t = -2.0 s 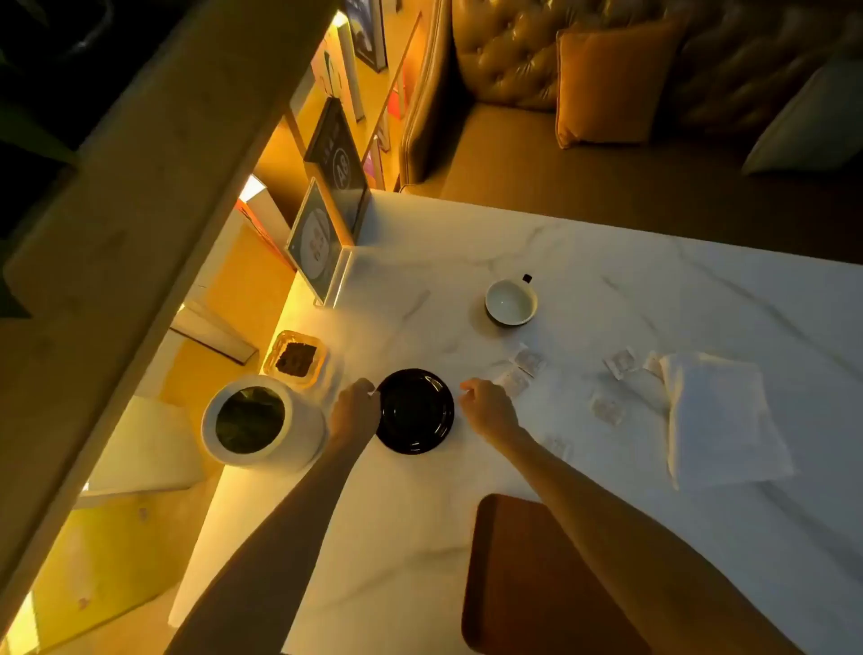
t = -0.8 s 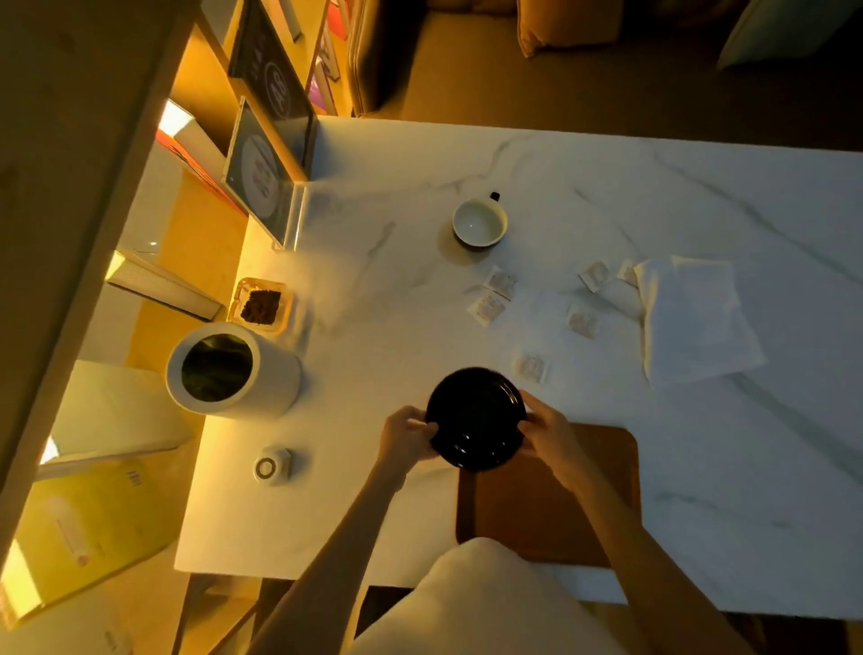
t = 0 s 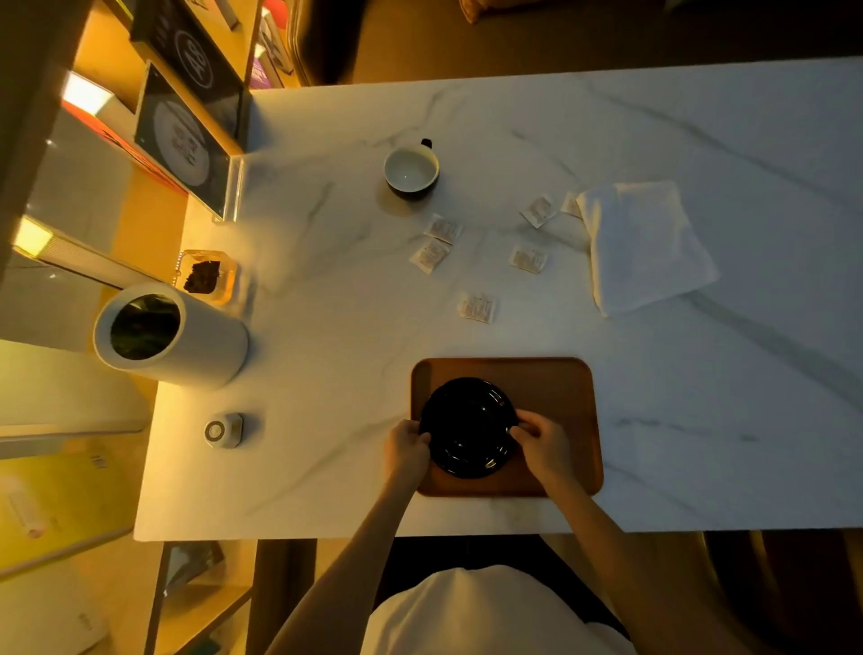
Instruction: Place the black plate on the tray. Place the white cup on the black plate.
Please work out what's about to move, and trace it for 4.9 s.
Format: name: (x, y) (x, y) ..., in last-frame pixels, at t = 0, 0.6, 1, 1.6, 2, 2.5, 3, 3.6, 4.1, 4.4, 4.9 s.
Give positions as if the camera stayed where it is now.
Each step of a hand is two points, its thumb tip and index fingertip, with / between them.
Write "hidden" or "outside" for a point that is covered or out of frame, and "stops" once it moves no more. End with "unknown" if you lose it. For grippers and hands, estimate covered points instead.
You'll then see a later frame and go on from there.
white cup with black outside: (411, 170) (411, 170) (411, 170) (411, 170) (411, 170) (412, 168) (413, 177) (421, 246) (459, 398) (462, 423) (464, 425)
left hand: (425, 433)/(423, 427) (420, 431)/(418, 425) (419, 431)/(418, 425) (410, 411)/(400, 416) (350, 255)/(347, 272) (381, 163)/(370, 155) (390, 182)/(389, 168) (404, 269)/(398, 235) (445, 422)/(435, 377) (449, 449)/(437, 403) (451, 452)/(437, 404)
right hand: (513, 430)/(513, 413) (509, 424)/(510, 408) (509, 424)/(510, 408) (522, 414)/(523, 402) (465, 233)/(463, 246) (429, 164)/(434, 173) (429, 172)/(434, 163) (444, 233)/(443, 224) (485, 397)/(486, 378) (486, 419)/(488, 398) (488, 419)/(490, 400)

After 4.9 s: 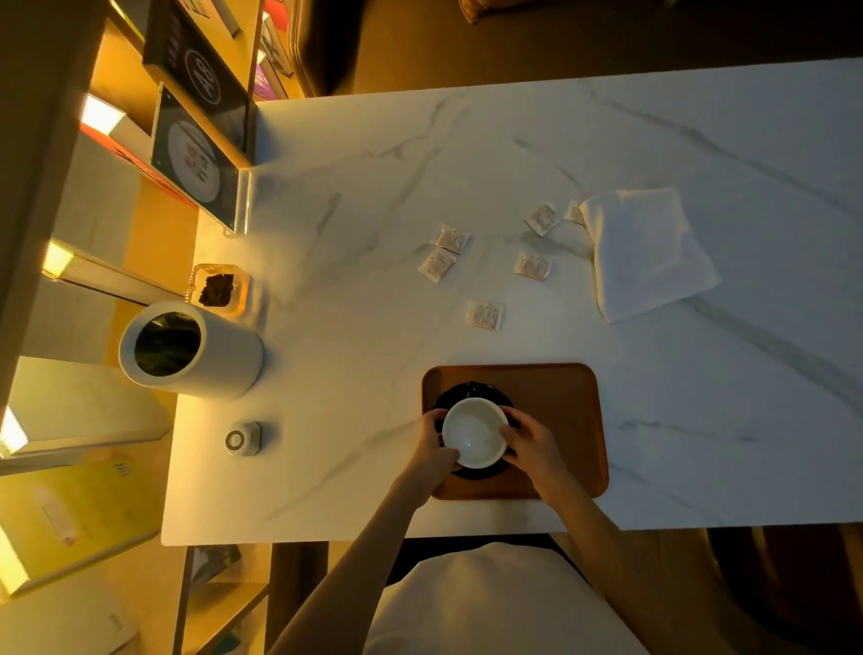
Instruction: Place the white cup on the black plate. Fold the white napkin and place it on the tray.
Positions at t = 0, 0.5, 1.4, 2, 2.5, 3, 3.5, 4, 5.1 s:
left hand: (463, 458)/(448, 412) (462, 457)/(450, 410) (461, 458)/(449, 412) (460, 461)/(452, 409) (461, 462)/(450, 405) (452, 437)/(438, 408) (491, 343)/(480, 318) (593, 263)/(575, 256) (646, 201)/(641, 201)
right hand: (498, 426)/(499, 407) (498, 427)/(501, 408) (500, 426)/(501, 410) (501, 426)/(501, 410) (508, 427)/(505, 412) (521, 411)/(515, 407) (572, 367)/(598, 335) (695, 282)/(697, 268) (721, 199)/(718, 195)

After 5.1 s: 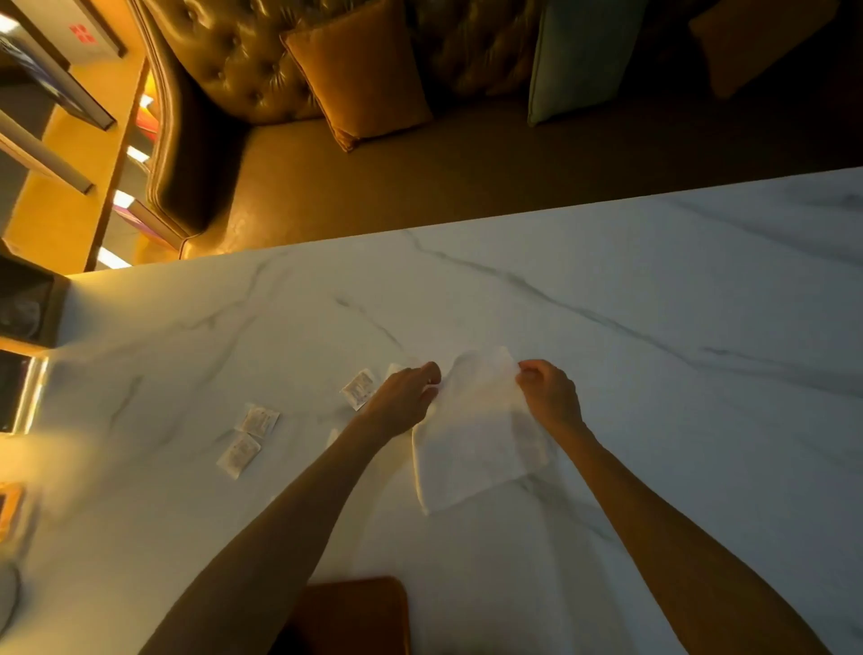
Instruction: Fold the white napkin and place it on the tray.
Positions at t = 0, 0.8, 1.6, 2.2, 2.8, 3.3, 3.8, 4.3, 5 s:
white napkin: (479, 429) (234, 514) outside hidden hidden hidden hidden hidden hidden
left hand: (434, 387)/(432, 385) (244, 592)/(275, 486) unknown

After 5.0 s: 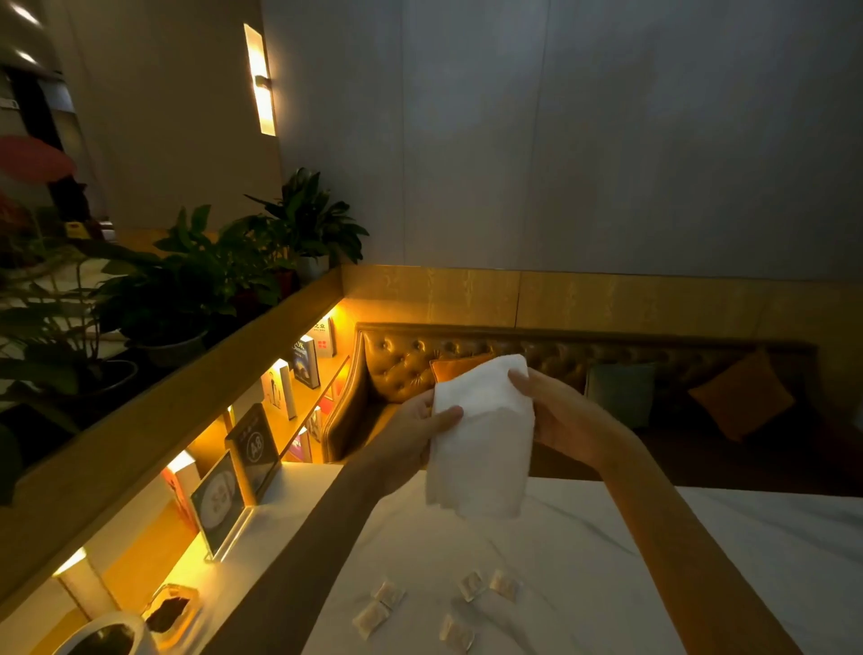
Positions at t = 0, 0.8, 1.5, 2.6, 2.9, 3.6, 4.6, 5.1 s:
white napkin: (480, 438) (505, 400) (508, 383) (512, 421) (475, 456) (461, 478) (462, 546) outside
left hand: (471, 404)/(465, 389) (466, 373)/(482, 359) (462, 349)/(487, 342) (498, 415)/(501, 400) (461, 451)/(464, 424) (446, 472)/(443, 452) (453, 571)/(436, 509) outside
right hand: (509, 378)/(486, 370) (535, 361)/(521, 338) (557, 348)/(552, 355) (486, 363)/(472, 343) (517, 421)/(499, 419) (490, 462)/(503, 459) (498, 542)/(509, 503) outside

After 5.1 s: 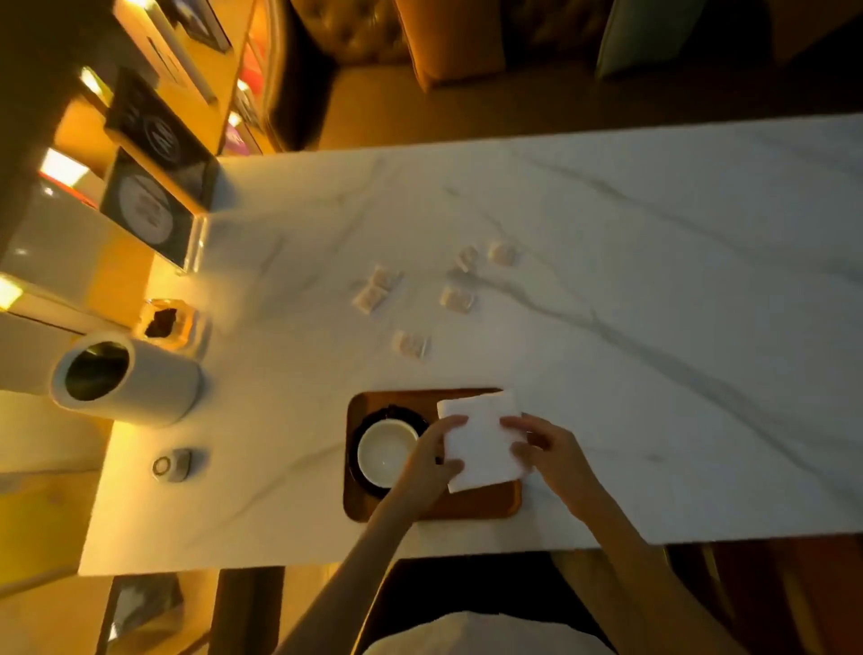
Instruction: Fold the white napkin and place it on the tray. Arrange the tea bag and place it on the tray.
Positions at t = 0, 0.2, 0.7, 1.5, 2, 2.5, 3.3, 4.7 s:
white napkin: (481, 439) (485, 469) (477, 474) (480, 475) stops
left hand: (462, 463)/(467, 421) (464, 488)/(465, 442) (472, 508)/(459, 442) (453, 496)/(465, 445) (454, 500)/(462, 443) (454, 502)/(464, 445) (462, 488)/(476, 448) (388, 330)/(390, 327)
right hand: (514, 448)/(501, 425) (513, 475)/(504, 451) (480, 469)/(495, 456) (497, 509)/(504, 461) (498, 509)/(503, 448) (499, 509)/(503, 454) (513, 468)/(512, 446) (434, 326)/(435, 333)

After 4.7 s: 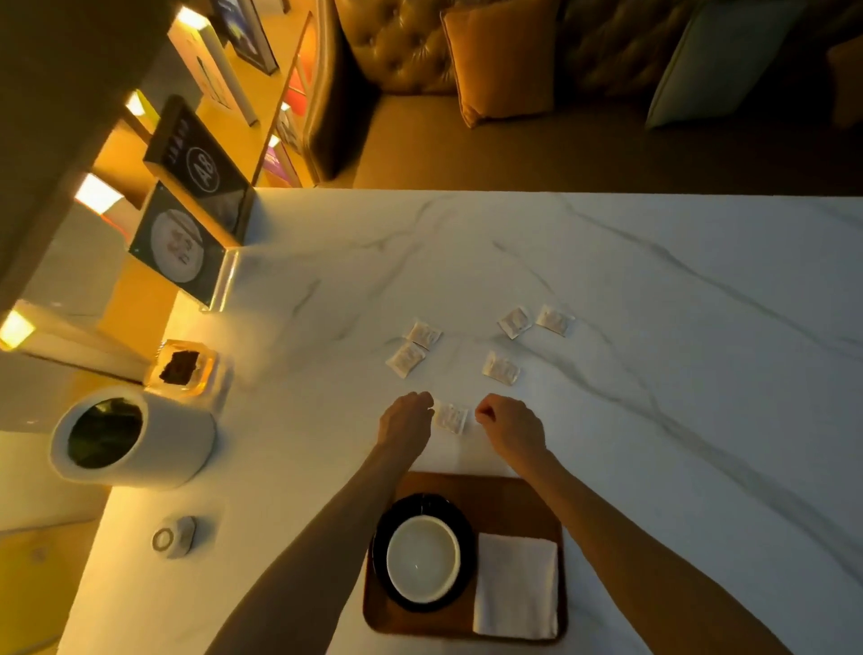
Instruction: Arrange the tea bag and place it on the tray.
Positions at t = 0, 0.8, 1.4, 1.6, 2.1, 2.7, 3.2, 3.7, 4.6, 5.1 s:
white tea bag: (450, 417) (450, 417) (449, 416) (435, 384) (430, 332) (414, 324) (404, 345) (410, 356) (500, 367) (511, 360)
white tea bag: (423, 334) (423, 334) (423, 334) (423, 334) (414, 333) (403, 333) (402, 348) (411, 360) (498, 370) (510, 362)
white tea bag: (406, 358) (406, 358) (406, 358) (406, 358) (406, 358) (406, 358) (405, 360) (405, 363) (497, 369) (510, 363)
left hand: (429, 405)/(429, 399) (442, 422)/(450, 400) (440, 413)/(443, 400) (436, 375)/(431, 367) (417, 322)/(413, 311) (406, 332)/(397, 333) (399, 351)/(388, 354) (414, 364)/(398, 359) (495, 369)/(483, 357) (505, 359)/(496, 351)
right hand: (482, 408)/(481, 414) (453, 410)/(459, 410) (448, 405)/(453, 404) (437, 378)/(444, 373) (428, 324)/(439, 326) (414, 326)/(420, 323) (404, 349)/(414, 340) (410, 359)/(420, 348) (509, 373)/(517, 375) (521, 362)/(526, 359)

